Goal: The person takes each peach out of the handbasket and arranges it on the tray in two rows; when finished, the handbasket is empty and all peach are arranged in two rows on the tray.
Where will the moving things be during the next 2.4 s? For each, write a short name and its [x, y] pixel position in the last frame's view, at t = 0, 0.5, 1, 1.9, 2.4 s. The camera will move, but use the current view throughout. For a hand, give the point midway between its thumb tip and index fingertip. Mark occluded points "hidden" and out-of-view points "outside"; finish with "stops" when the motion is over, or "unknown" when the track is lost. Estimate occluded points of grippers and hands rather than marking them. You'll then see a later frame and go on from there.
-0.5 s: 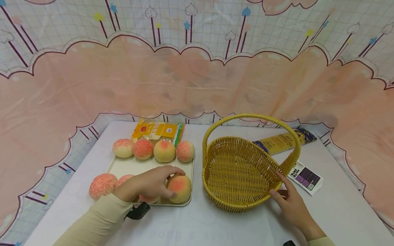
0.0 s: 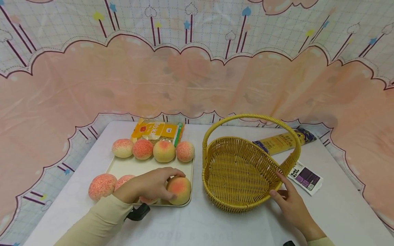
left hand: [176, 187] [175, 187] [176, 186] [178, 185] [173, 175]

